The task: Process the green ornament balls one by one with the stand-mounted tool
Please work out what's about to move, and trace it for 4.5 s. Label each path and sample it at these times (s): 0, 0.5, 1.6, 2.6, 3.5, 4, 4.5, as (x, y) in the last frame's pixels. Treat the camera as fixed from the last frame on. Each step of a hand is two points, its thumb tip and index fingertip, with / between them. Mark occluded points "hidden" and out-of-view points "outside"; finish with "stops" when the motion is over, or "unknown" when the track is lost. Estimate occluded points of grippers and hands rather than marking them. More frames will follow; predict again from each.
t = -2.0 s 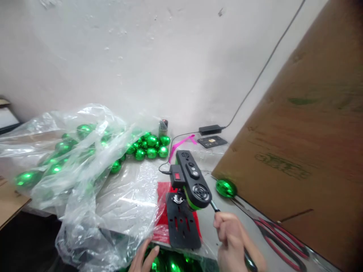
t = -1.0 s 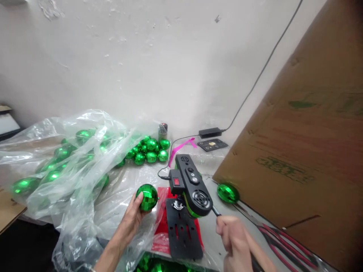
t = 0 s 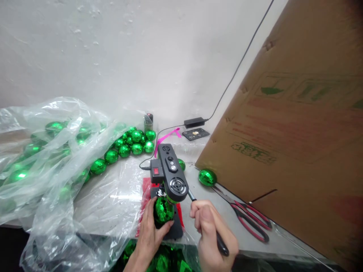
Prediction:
green faceted ornament ball: (164, 210) (154, 205) (164, 204) (167, 208) stops
press tool lever with black grip: (208, 223) (208, 223) (209, 222) (206, 222) (204, 229) stops
left hand: (165, 219)/(154, 198) (149, 203)/(146, 196) (163, 216)/(153, 196) (162, 207)/(157, 190) (172, 222)/(162, 199) stops
right hand: (203, 205)/(193, 231) (201, 209)/(195, 234) (203, 206)/(192, 229) (200, 208)/(192, 229) (200, 218)/(191, 237) stops

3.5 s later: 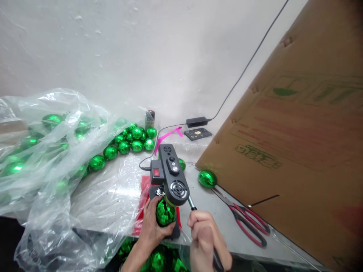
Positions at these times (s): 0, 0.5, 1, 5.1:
green faceted ornament ball: (97, 163) (97, 163) (97, 163) (108, 169)
left hand: (169, 221)/(161, 198) (169, 222)/(161, 198) (169, 223)/(160, 199) (114, 163)/(111, 161)

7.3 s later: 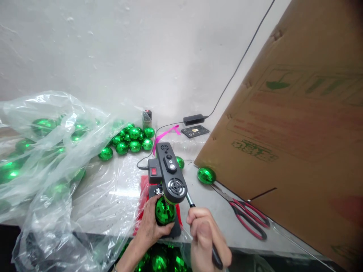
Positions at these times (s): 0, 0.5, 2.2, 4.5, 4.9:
green faceted ornament ball: (135, 147) (135, 147) (135, 147) (131, 189) (142, 208)
press tool lever with black grip: (204, 230) (205, 230) (197, 234) hidden (205, 227)
left hand: (168, 221)/(159, 196) (168, 222)/(160, 196) (169, 220)/(161, 196) (126, 181)/(135, 185) (137, 204)/(144, 203)
right hand: (200, 218)/(190, 239) (201, 222)/(189, 240) (198, 229)/(183, 241) unknown

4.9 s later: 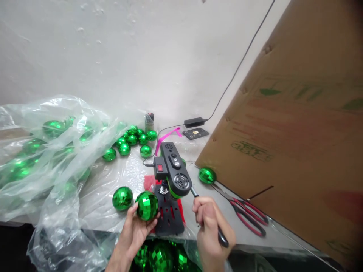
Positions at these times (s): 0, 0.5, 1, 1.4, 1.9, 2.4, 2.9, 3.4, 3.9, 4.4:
green faceted ornament ball: (147, 206) (147, 206) (162, 208) (168, 208) stops
press tool lever with black grip: (209, 217) (209, 218) (213, 213) (214, 214) (212, 214) (208, 223) (208, 223) (207, 222) (207, 223) (204, 222)
left hand: (141, 202)/(148, 203) (141, 201)/(149, 203) (166, 212)/(153, 196) (170, 217)/(160, 195) (173, 221)/(165, 195) stops
right hand: (208, 202)/(197, 228) (208, 204)/(197, 227) (209, 193)/(199, 221) (209, 196)/(200, 223) (207, 199)/(200, 223) (204, 214)/(195, 231) (204, 214)/(195, 232) (203, 215)/(194, 232) (205, 214)/(195, 232) (203, 216)/(192, 233)

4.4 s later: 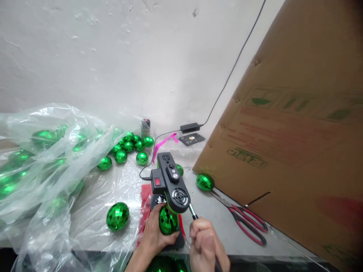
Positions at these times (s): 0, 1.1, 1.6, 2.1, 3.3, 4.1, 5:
green faceted ornament ball: (118, 216) (118, 216) (119, 213) (144, 216) (167, 222) stops
press tool lever with black grip: (205, 240) (209, 236) (209, 236) (213, 232) (213, 236) (210, 241) (208, 240)
right hand: (203, 232)/(192, 252) (207, 224)/(199, 250) (204, 223)/(198, 248) (207, 211)/(202, 242) (206, 222)/(197, 246) (208, 233)/(195, 252) (206, 231)/(196, 252)

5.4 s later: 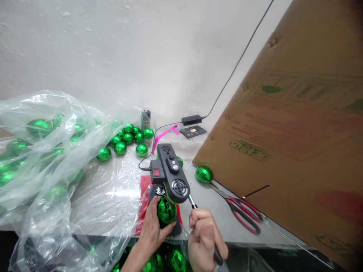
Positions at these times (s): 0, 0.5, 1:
green faceted ornament ball: (167, 210) (167, 212) (162, 218)
press tool lever with black grip: (205, 229) (196, 232) (212, 222)
left hand: (168, 220)/(158, 198) (168, 221)/(158, 199) (163, 231)/(153, 205)
right hand: (205, 221)/(193, 239) (199, 230)/(184, 240) (211, 201)/(203, 234)

